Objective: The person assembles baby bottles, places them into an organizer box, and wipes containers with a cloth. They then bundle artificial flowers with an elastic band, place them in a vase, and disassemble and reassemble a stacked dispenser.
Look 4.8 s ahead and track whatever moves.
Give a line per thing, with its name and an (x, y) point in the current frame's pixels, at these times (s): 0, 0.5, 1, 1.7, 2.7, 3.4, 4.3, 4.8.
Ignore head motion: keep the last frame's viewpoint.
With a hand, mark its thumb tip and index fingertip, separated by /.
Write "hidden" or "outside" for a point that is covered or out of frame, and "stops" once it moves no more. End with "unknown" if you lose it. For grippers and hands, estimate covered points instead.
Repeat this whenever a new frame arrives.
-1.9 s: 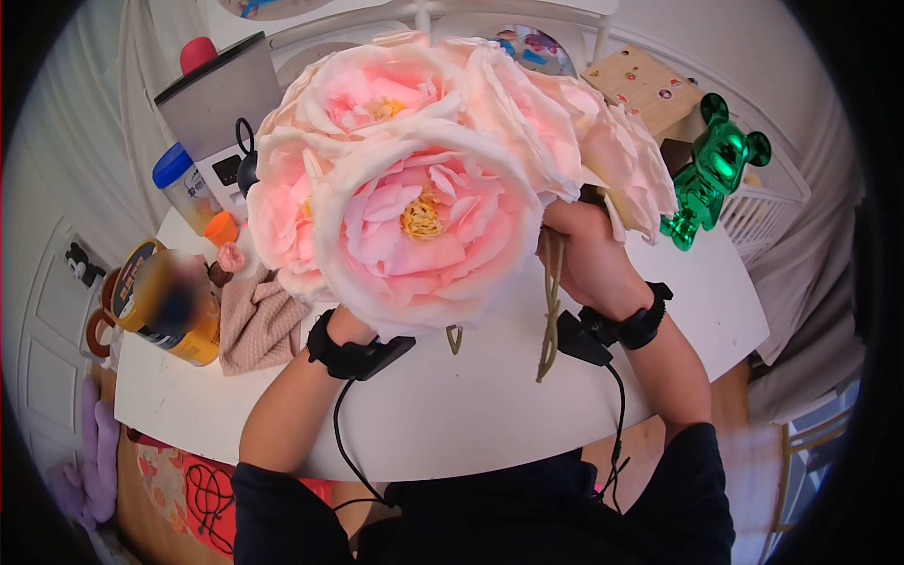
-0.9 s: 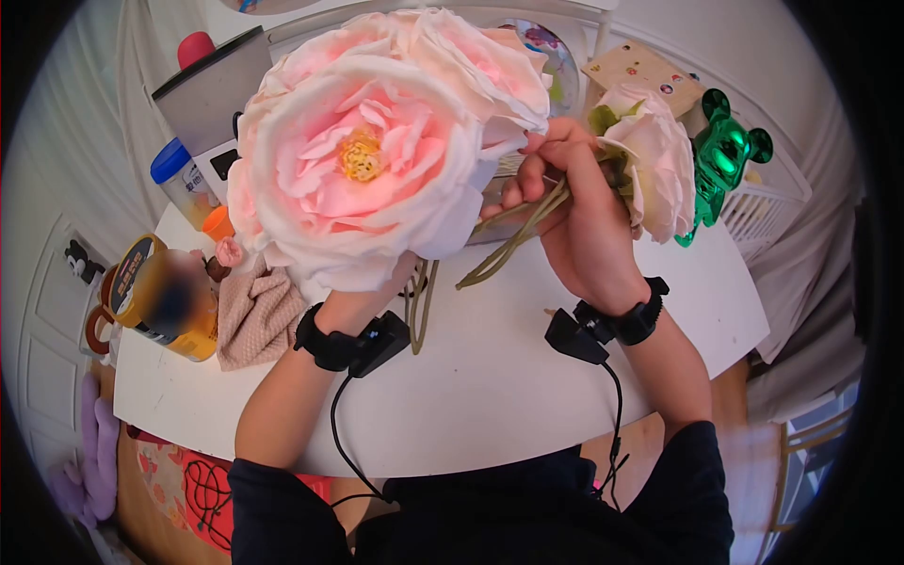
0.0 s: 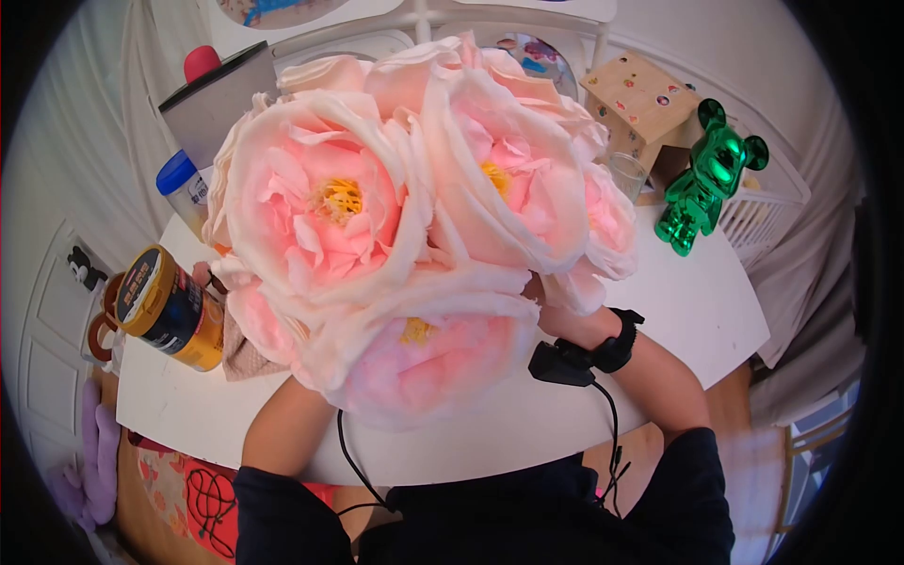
bunch of pink artificial flowers: (417, 219) (421, 241) (433, 237) (467, 275) (464, 251) (414, 204) (355, 169) (378, 193)
left hand: (386, 270)/(389, 233) (383, 268)/(387, 230) (363, 276)/(369, 239) (378, 275)/(386, 242) (407, 254)/(416, 227) (369, 241)/(385, 221) (402, 177)/(396, 180) unknown
right hand: (492, 233)/(477, 234) (485, 245)/(480, 226) (528, 222)/(513, 192) (511, 222)/(498, 193) (513, 238)/(497, 206) (523, 171)/(502, 147) (514, 174)/(479, 192) (486, 241)/(480, 213)

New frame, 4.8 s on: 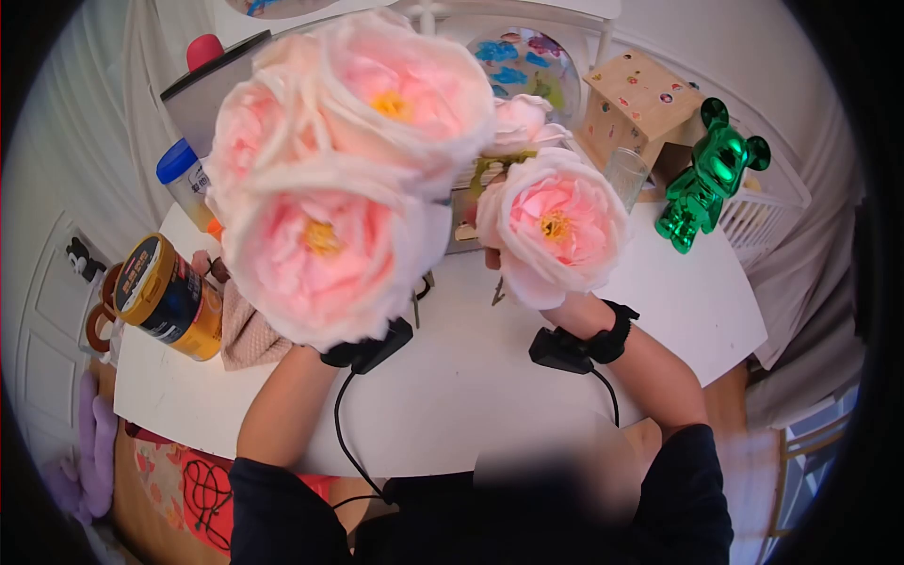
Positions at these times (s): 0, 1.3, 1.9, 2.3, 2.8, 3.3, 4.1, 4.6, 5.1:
bunch of pink artificial flowers: (381, 181) (456, 299) (474, 310) (443, 290) (434, 279) (442, 301) (461, 308) (453, 261) (397, 145)
right hand: (489, 231)/(483, 202) (522, 324)/(516, 279) (550, 255)/(524, 224) (555, 237)/(515, 225) (513, 254)/(499, 227) (539, 298)/(530, 264) (498, 264)/(498, 225) (536, 265)/(539, 220) (488, 201)/(478, 154)

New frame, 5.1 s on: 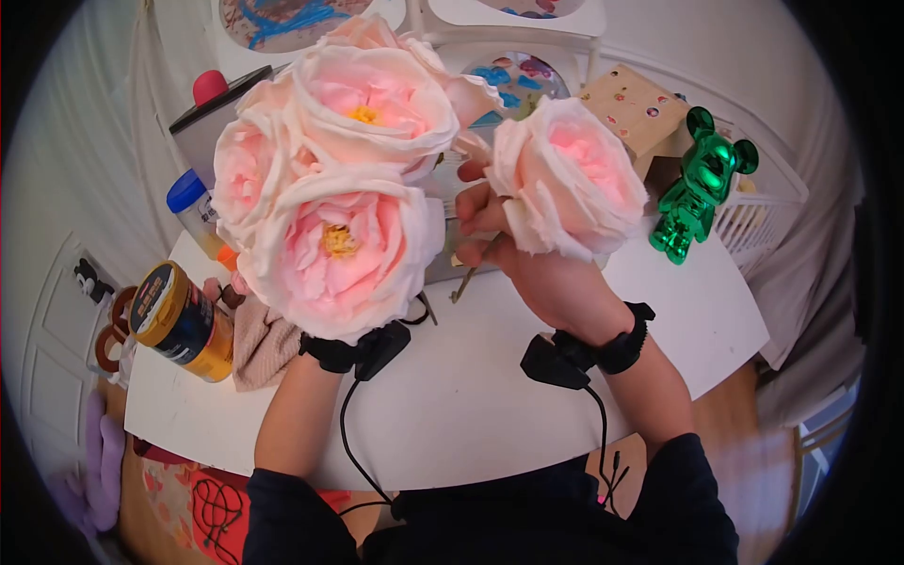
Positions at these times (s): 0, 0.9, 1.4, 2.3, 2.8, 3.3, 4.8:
bunch of pink artificial flowers: (388, 184) (432, 216) (442, 229) (457, 225) (460, 215) (501, 177) (594, 157)

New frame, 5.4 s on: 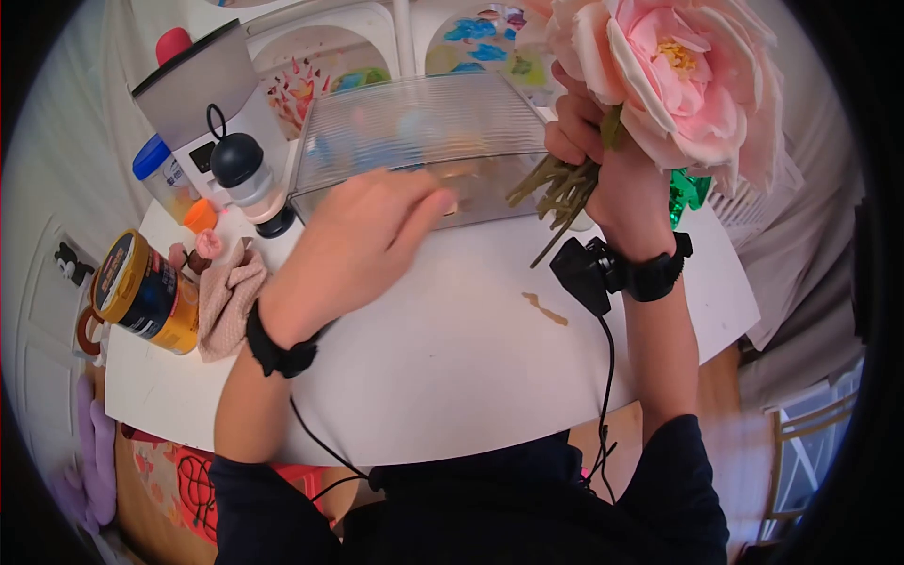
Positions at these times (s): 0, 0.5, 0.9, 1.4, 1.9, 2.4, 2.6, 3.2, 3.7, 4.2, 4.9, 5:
bunch of pink artificial flowers: (657, 92) (639, 89) (609, 81) (551, 90) (538, 97) (546, 91) (567, 91) (670, 106) (681, 132) (712, 134) (747, 172) (753, 174)
black elastic band: (398, 270) (415, 273) (463, 123) (478, 153) (437, 144) (426, 115) (465, 132) (496, 189) (531, 196) (554, 203) (557, 215) (562, 218)
left hand: (447, 214)/(439, 206) (397, 274)/(394, 269) (424, 111)/(443, 130) (443, 112)/(475, 108) (414, 101)/(438, 76) (369, 94)/(381, 69) (414, 111)/(406, 83) (508, 243)/(490, 135) (544, 248)/(524, 135) (557, 271)/(525, 134) (561, 300)/(491, 158) (565, 306)/(494, 170)
right hand: (593, 71)/(540, 66) (560, 88)/(566, 93) (557, 76)/(511, 85) (492, 134)/(492, 142) (512, 156)/(518, 160) (508, 155)/(512, 155) (506, 151)/(505, 146) (616, 74)/(570, 81) (607, 92)/(560, 79) (657, 79)/(637, 83) (684, 96)/(685, 87) (687, 99)/(694, 86)

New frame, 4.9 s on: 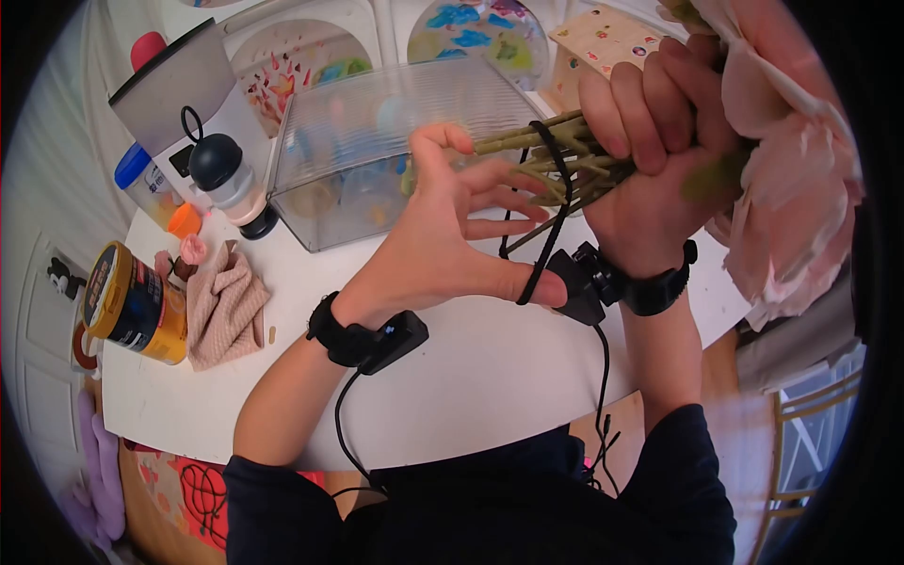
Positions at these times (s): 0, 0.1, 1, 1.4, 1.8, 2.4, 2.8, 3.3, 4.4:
bunch of pink artificial flowers: (756, 155) (764, 157) (738, 159) (713, 144) (648, 108) (607, 91) (556, 96) (543, 88) (651, 90)
black elastic band: (554, 205) (559, 208) (514, 202) (500, 187) (485, 184) (482, 183) (445, 142) (401, 99) (474, 125)
left hand: (559, 295)/(477, 145) (563, 301)/(482, 157) (559, 247)/(467, 113) (543, 185)/(452, 118) (487, 152)/(448, 109) (488, 156)/(460, 85) (415, 90)/(418, 71) (379, 91)/(359, 120) (414, 114)/(426, 111)
right hand: (686, 72)/(688, 64) (691, 76)/(698, 61) (626, 86)/(638, 139) (605, 89)/(606, 163) (556, 78)/(562, 152) (525, 78)/(487, 104) (509, 88)/(465, 101) (486, 103)/(453, 103) (575, 71)/(555, 108)

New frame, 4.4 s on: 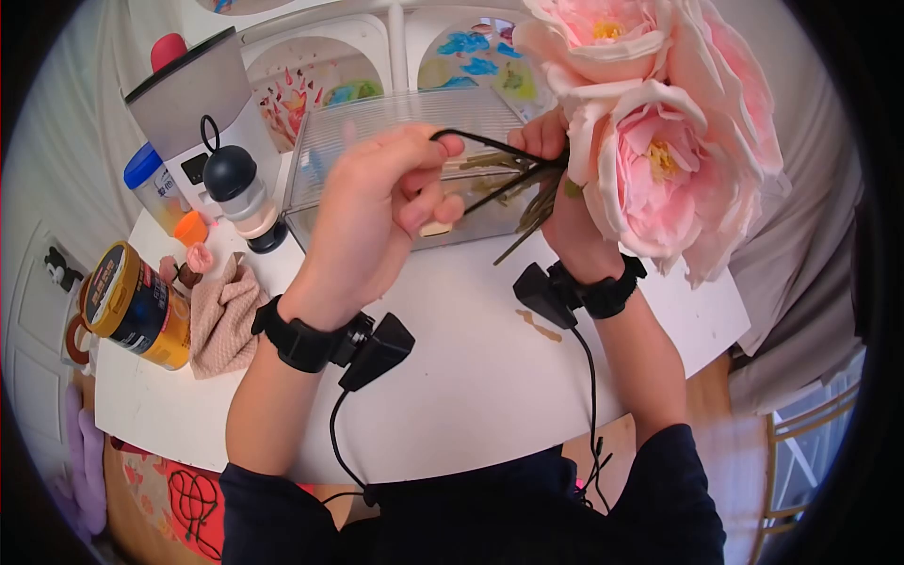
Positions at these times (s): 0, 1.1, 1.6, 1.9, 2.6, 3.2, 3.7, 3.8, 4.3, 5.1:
bunch of pink artificial flowers: (653, 134) (653, 127) (717, 136) (687, 142) (726, 169) (669, 132) (670, 131) (666, 127) (627, 133) (740, 93)
black elastic band: (492, 162) (491, 173) (557, 149) (517, 184) (548, 193) (556, 171) (550, 159) (552, 155) (516, 175) hidden
left hand: (438, 148)/(448, 146) (451, 213)/(449, 134) (509, 205)/(470, 173) (475, 220)/(438, 199) (518, 267)/(496, 184) (511, 239)/(514, 176) (479, 217)/(507, 169) (467, 213)/(498, 165) (419, 225)/(470, 152) (471, 185)/(481, 155)
right hand: (585, 116)/(563, 147) (580, 106)/(569, 162) (626, 83)/(628, 111) (602, 103)/(601, 159) (655, 103)/(653, 155) (599, 96)/(614, 118) (584, 103)/(581, 120) (592, 103)/(574, 121) (551, 129)/(522, 160) (671, 53)/(668, 91)

